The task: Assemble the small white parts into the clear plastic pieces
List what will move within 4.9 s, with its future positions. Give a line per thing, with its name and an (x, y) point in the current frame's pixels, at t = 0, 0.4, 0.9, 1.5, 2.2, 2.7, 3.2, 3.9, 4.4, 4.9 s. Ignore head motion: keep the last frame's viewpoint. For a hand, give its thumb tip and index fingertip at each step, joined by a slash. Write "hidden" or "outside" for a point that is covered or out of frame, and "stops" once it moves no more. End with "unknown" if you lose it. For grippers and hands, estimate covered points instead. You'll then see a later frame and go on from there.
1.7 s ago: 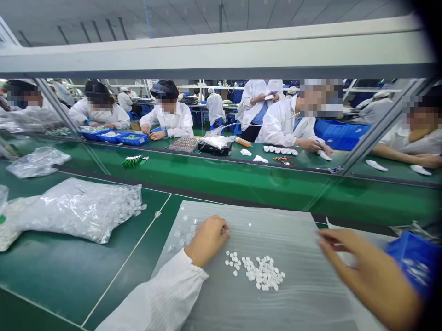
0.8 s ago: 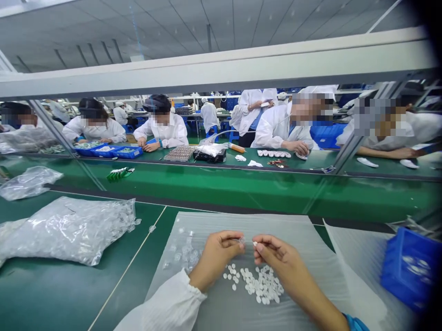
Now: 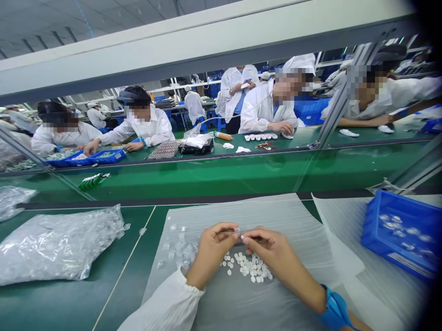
clear plastic piece: (238, 232) (242, 235) (242, 236) (240, 237) (241, 238) (241, 237) (244, 247) (251, 271) (244, 242) (245, 249)
small white disc: (242, 237) (243, 239) (244, 238) (242, 240) (242, 240) (242, 238) (244, 247) (251, 271) (244, 242) (245, 249)
left hand: (241, 234)/(239, 228) (245, 240)/(244, 233) (246, 241)/(246, 233) (242, 238)/(244, 232) (246, 242)/(246, 235) (243, 237)/(243, 233) (247, 246)/(247, 244) (252, 278)/(251, 267) (246, 247)/(244, 238) (250, 250)/(250, 246)
right hand: (244, 238)/(240, 239) (244, 238)/(243, 241) (244, 238)/(244, 242) (245, 238)/(241, 238) (244, 238)/(245, 239) (245, 237)/(243, 237) (244, 248)/(248, 247) (247, 272)/(260, 269) (244, 244)/(245, 245) (246, 251)/(252, 251)

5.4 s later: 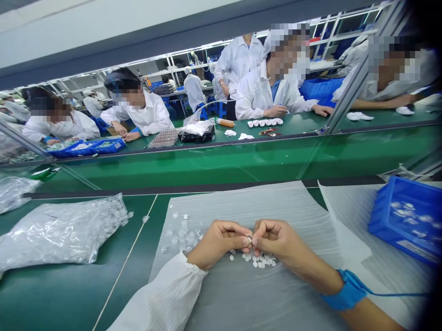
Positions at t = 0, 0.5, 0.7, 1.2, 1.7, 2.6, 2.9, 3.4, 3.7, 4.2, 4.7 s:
clear plastic piece: (250, 239) (251, 245) (252, 237) (247, 227) (246, 233) (251, 236) (249, 229) (245, 224) (246, 227) (248, 233) (250, 235)
small white disc: (250, 239) (251, 245) (252, 237) (248, 229) (249, 234) (252, 239) (254, 234) (249, 230) (248, 231) (248, 233) (250, 236)
left hand: (252, 241)/(253, 238) (255, 248)/(254, 244) (252, 238)/(253, 234) (250, 230)/(247, 224) (250, 238)/(246, 230) (255, 242)/(250, 235) (250, 229)/(249, 225) (249, 230)/(247, 222) (250, 232)/(250, 225) (252, 236)/(252, 229) (253, 239)/(253, 233)
right hand: (251, 246)/(259, 244) (249, 249)/(261, 247) (249, 238)/(258, 240) (255, 232)/(247, 230) (249, 238)/(248, 238) (252, 244)/(257, 245) (254, 237)/(257, 240) (251, 230)/(249, 230) (249, 230)/(247, 230) (250, 237)/(250, 234) (249, 235)/(253, 239)

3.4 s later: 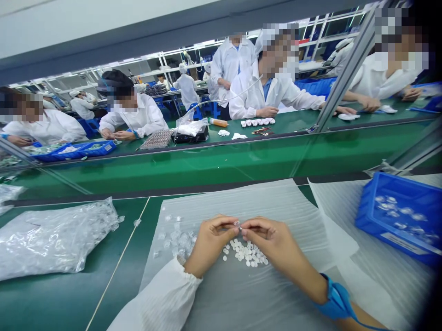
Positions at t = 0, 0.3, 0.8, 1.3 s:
clear plastic piece: (238, 224) (238, 227) (240, 232) (241, 235)
left hand: (241, 230)/(240, 222) (242, 232)/(242, 225) (243, 236)/(244, 229) (245, 238)/(245, 232)
right hand: (242, 230)/(241, 230) (241, 230)/(240, 229) (241, 237)/(242, 234) (241, 234)/(245, 239)

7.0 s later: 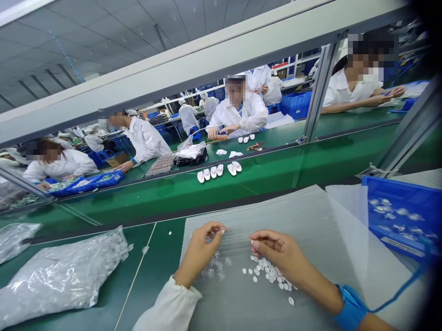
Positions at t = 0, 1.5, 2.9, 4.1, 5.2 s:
clear plastic piece: hidden (229, 257) (248, 250) (251, 256) (261, 280)
small white disc: (252, 243) (251, 248) (250, 251) (251, 256) (261, 280)
left hand: (223, 229)/(227, 227) (233, 263)/(236, 258) (252, 252)/(249, 243) (256, 261)/(255, 253) (263, 291)/(265, 279)
right hand: (254, 241)/(251, 238) (251, 249)/(250, 247) (251, 249)/(249, 249) (252, 257)/(255, 252) (264, 291)/(264, 276)

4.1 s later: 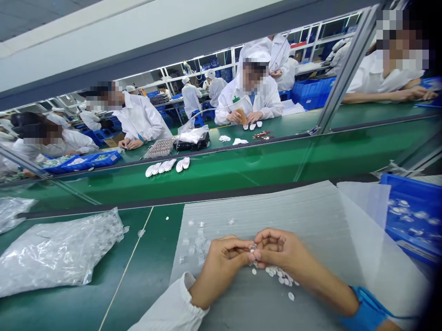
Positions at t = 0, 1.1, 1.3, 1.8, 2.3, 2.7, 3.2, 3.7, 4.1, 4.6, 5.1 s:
clear plastic piece: (252, 250) (261, 276) (260, 281) hidden hidden hidden hidden hidden hidden hidden hidden
small white disc: (253, 251) (261, 276) (260, 281) hidden hidden hidden hidden hidden hidden hidden hidden
clear plastic piece: hidden hidden hidden hidden hidden (217, 260) (222, 258) (240, 253) (241, 243) stops
small white disc: hidden hidden hidden hidden hidden hidden hidden (257, 235) (257, 238) (258, 235) (253, 243)
left hand: (258, 257)/(257, 247) (264, 287)/(267, 276) (265, 288)/(264, 276) (251, 248)/(243, 247) (232, 253)/(230, 240) (220, 274)/(223, 259) (225, 266)/(230, 258) (241, 256)/(251, 249) (246, 245)/(247, 237) (242, 241)/(239, 235) (247, 243)/(241, 236)
right hand: (254, 253)/(256, 246) (264, 286)/(265, 271) (261, 284)/(265, 271) (286, 253)/(275, 246) unknown

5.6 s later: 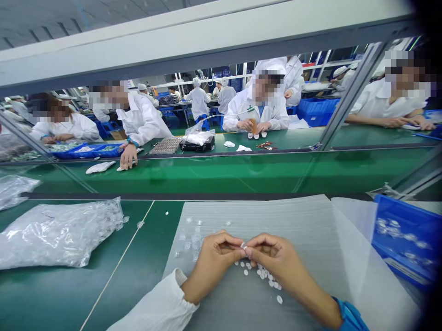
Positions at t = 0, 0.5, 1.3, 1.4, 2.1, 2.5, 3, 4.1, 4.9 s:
clear plastic piece: (243, 246) (246, 253) (247, 263) (247, 264) (250, 267) (247, 253) (250, 247) (241, 249) (202, 212)
small white disc: (245, 248) (246, 254) (247, 263) (247, 264) (250, 267) (247, 253) (251, 247) (241, 249) (202, 212)
left hand: (249, 253)/(244, 245) (249, 256)/(249, 250) (255, 271)/(248, 263) (256, 275)/(247, 263) (252, 272)/(250, 266) (252, 260)/(248, 255) (199, 221)/(200, 219) (236, 254)/(248, 243) (204, 214)/(205, 211)
right hand: (246, 250)/(247, 249) (250, 259)/(251, 254) (244, 269)/(254, 265) (244, 270)/(254, 265) (246, 273)/(256, 269) (245, 258)/(249, 256) (250, 250)/(248, 244) (243, 258)/(238, 251) (251, 245)/(249, 252)

